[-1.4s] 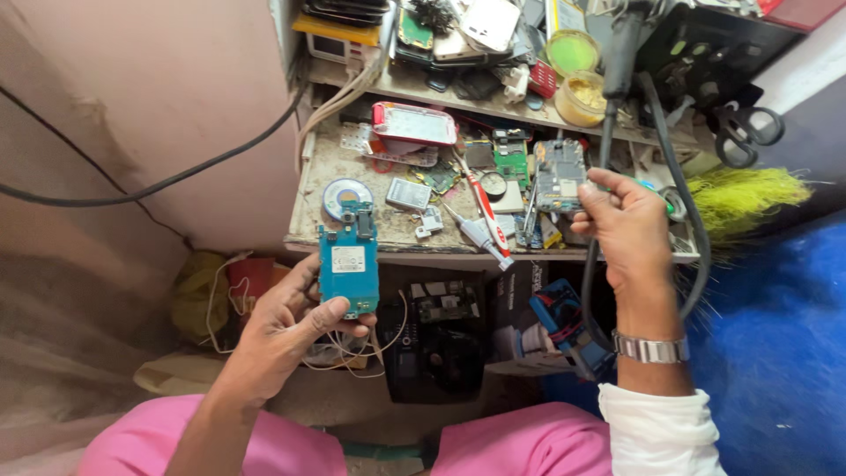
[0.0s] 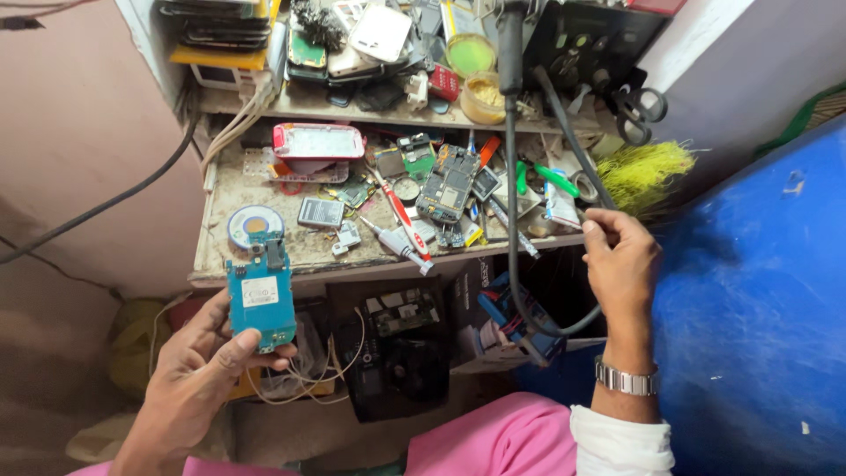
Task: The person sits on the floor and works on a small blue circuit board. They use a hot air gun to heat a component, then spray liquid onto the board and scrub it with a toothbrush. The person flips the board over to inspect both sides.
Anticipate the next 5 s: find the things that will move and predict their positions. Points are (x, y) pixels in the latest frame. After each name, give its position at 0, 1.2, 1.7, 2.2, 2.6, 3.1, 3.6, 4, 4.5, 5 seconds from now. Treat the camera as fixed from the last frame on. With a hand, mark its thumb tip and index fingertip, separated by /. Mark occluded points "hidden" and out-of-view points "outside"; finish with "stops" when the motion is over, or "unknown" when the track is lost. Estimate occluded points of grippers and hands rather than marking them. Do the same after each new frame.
blue circuit board: (262, 299) (214, 296) (283, 282) (277, 278) (278, 274) (286, 277) (294, 274) (282, 275) stops
dark grey circuit board: (448, 182) (448, 182) (448, 182) (448, 182) (448, 182) (448, 182) (448, 182) (448, 182) (451, 183) (492, 163)
left hand: (250, 332)/(258, 284) (220, 315)/(194, 262) (286, 304)/(292, 263) (295, 326)/(260, 251) (290, 319)/(282, 275) (290, 323)/(291, 291) (289, 331)/(274, 283) (206, 327)/(217, 301) stops
right hand: (589, 221)/(591, 212) (320, 235)/(325, 210) (333, 245)/(333, 224) (444, 327)/(445, 311) (415, 356)/(413, 342) (403, 366)/(401, 353) (430, 369)/(428, 352) (505, 266)/(507, 255) (463, 186)/(480, 167) (513, 181)/(522, 157)

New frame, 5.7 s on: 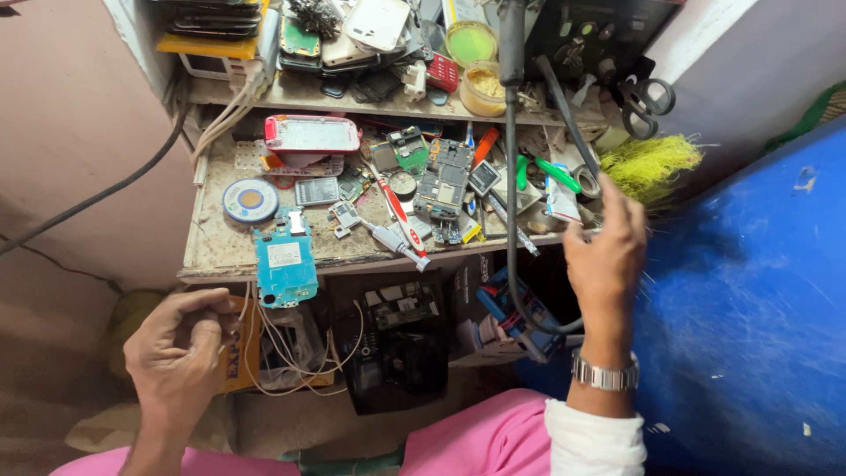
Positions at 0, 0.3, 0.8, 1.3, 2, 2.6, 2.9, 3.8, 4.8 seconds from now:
left hand: (210, 315)/(222, 294) (210, 318)/(223, 295) (213, 317)/(223, 295) (211, 316)/(197, 275) (232, 302)/(228, 267) (226, 310)/(222, 287) (223, 308)/(222, 284) (221, 314)/(221, 287) (222, 318)/(220, 287)
right hand: (574, 219)/(600, 176) (563, 209)/(557, 175) (565, 211)/(560, 185) (467, 176)/(462, 155) (482, 256)/(480, 245) (475, 270)/(473, 255) (479, 261)/(476, 245) (419, 188)/(430, 164) (421, 184)/(431, 156)

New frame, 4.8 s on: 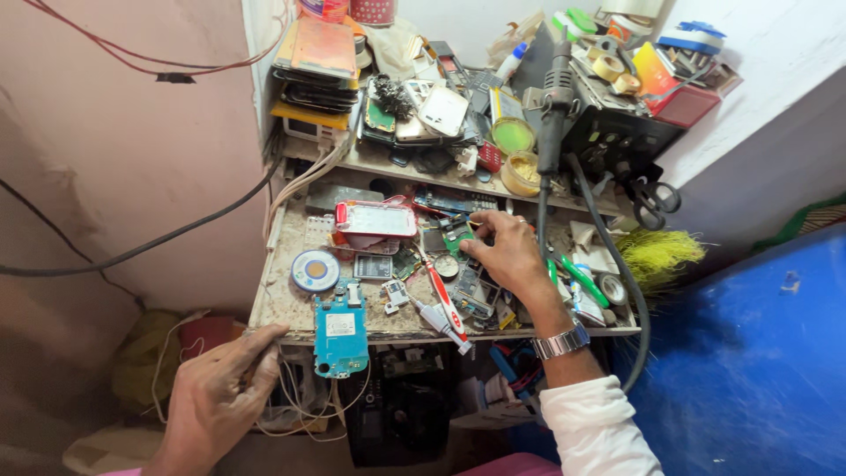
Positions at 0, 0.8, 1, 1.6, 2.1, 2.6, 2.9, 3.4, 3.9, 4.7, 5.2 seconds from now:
dark grey circuit board: (478, 284) (483, 271) (486, 262) stops
grey rectangular block: (341, 197) (341, 197) (341, 197) (341, 197) (324, 196) (327, 189) (347, 154) (339, 279) (324, 312) (335, 319) (335, 319)
left hand: (275, 355)/(279, 325) (279, 353)/(282, 324) (279, 354)/(283, 324) (289, 349)/(288, 323) (346, 394)/(341, 342) (338, 382)/(334, 345) (338, 383)/(334, 345) (336, 382)/(322, 347) (334, 383)/(305, 364) (328, 381)/(299, 365) (303, 370)/(282, 361)
right hand: (465, 244)/(475, 219) (468, 278)/(520, 230) (481, 273)/(520, 234) (476, 235)/(496, 219) (328, 219)/(340, 195) (328, 213)/(332, 178) (345, 183)/(342, 147) (339, 305)/(337, 262) (326, 338)/(312, 285) (387, 252)/(373, 206) (458, 319)/(467, 313)

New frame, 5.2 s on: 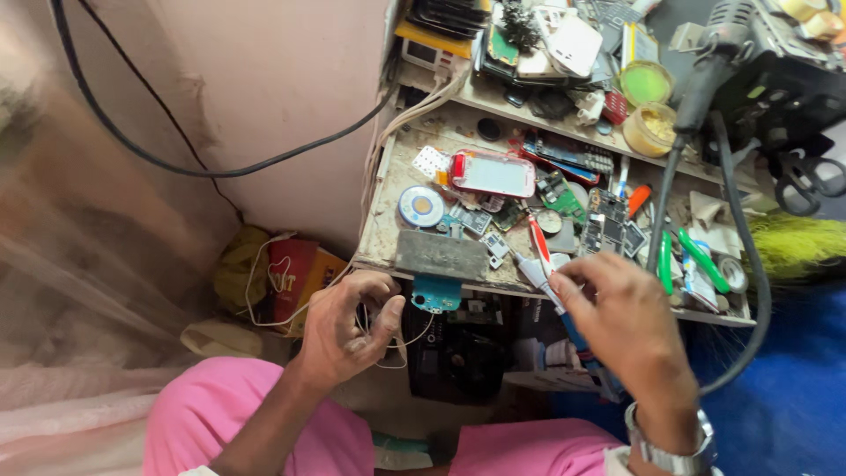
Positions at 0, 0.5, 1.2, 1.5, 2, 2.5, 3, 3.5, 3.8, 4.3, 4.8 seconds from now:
dark grey circuit board: (607, 225) (607, 225) (607, 225) (623, 241) (644, 240) (638, 249) (628, 278) stops
metal tweezers: hidden hidden hidden hidden (614, 247) (614, 247) (614, 247) (612, 228) (598, 249) (656, 217) (693, 260)
left hand: (399, 301)/(383, 289) (397, 303)/(382, 287) (390, 300)/(374, 283) (387, 298)/(371, 283) (388, 298)/(372, 283) (389, 300)/(372, 284) (389, 301)/(374, 286) (389, 301)/(373, 286) (388, 301)/(373, 287) (389, 302)/(374, 289) (378, 298)/(366, 294)
right hand: (561, 279)/(571, 275) (529, 307)/(545, 298) (629, 304)/(640, 287) (588, 274)/(630, 264) (608, 264)/(654, 255) (588, 272)/(607, 278) (587, 256)/(599, 264) (578, 239)/(598, 234) (597, 224)/(601, 229) (648, 206)/(640, 210) (642, 260)/(649, 233)

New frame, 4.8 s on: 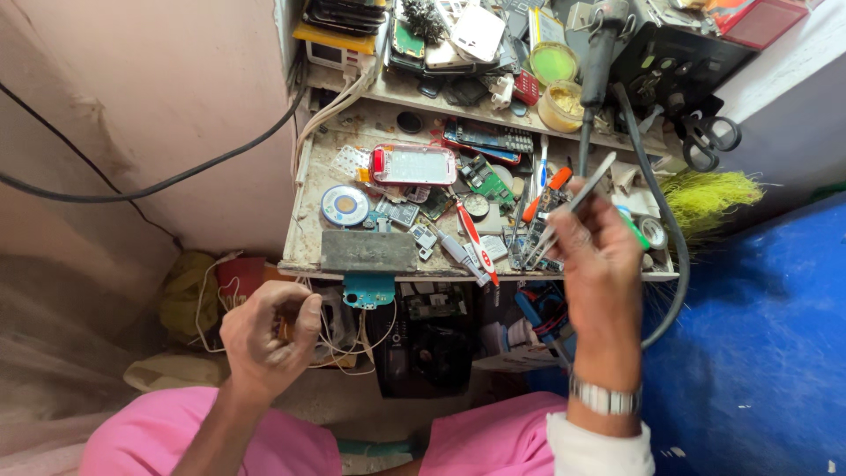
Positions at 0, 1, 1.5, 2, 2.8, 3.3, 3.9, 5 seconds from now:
dark grey circuit board: (542, 238) (542, 238) (537, 201) (537, 190) stops
metal tweezers: (572, 206) (423, 379) (422, 376) (418, 384) (413, 366) (411, 360) (411, 352) (414, 347)
left hand: (316, 295)/(303, 292) (379, 355)/(393, 350) (390, 352)/(400, 351) (390, 349)/(399, 350) (397, 352)/(405, 368) (399, 361)/(401, 378) (401, 358)/(404, 375) (404, 355)/(409, 376)
right hand: (556, 220)/(561, 195) (479, 357)/(484, 331) (550, 246)/(554, 229) (583, 246)/(594, 226) (723, 69)/(744, 55) (720, 69)/(729, 77) (642, 101)/(662, 96) (643, 97)/(667, 86)

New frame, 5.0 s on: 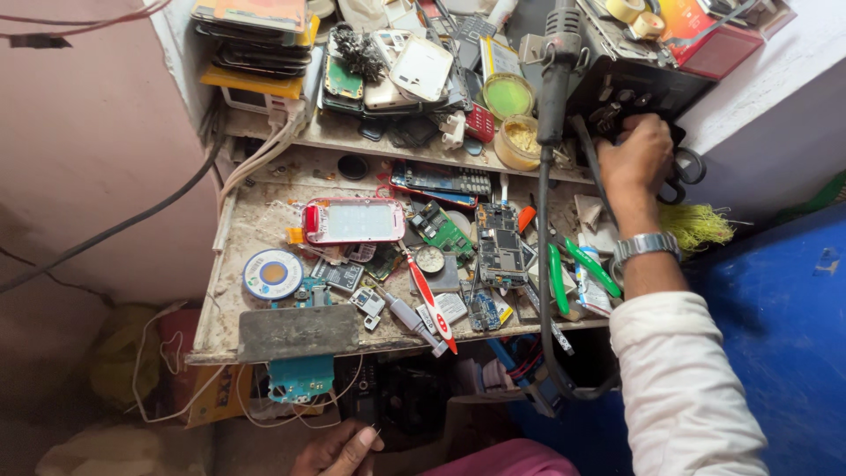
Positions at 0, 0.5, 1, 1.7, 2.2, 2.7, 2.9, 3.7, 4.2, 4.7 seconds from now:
metal tweezers: (374, 431) (369, 459) outside outside (350, 474) (323, 440) outside outside stops
hot air gun: (558, 75) (592, 77) (621, 244) (487, 437) (557, 439) (466, 343) (449, 331) (427, 318) stops
left hand: (367, 429)/(375, 451) (389, 474)/(383, 470) outside outside outside/(384, 468) (320, 455)/(341, 444) (325, 459)/(339, 458) (319, 467)/(335, 470) stops
right hand: (604, 134)/(627, 124) (571, 76)/(609, 73) (612, 423)/(655, 384) outside outside (457, 388)/(471, 368) (425, 369)/(452, 352) (403, 334)/(433, 337) (409, 336)/(431, 327) (400, 332)/(436, 326)

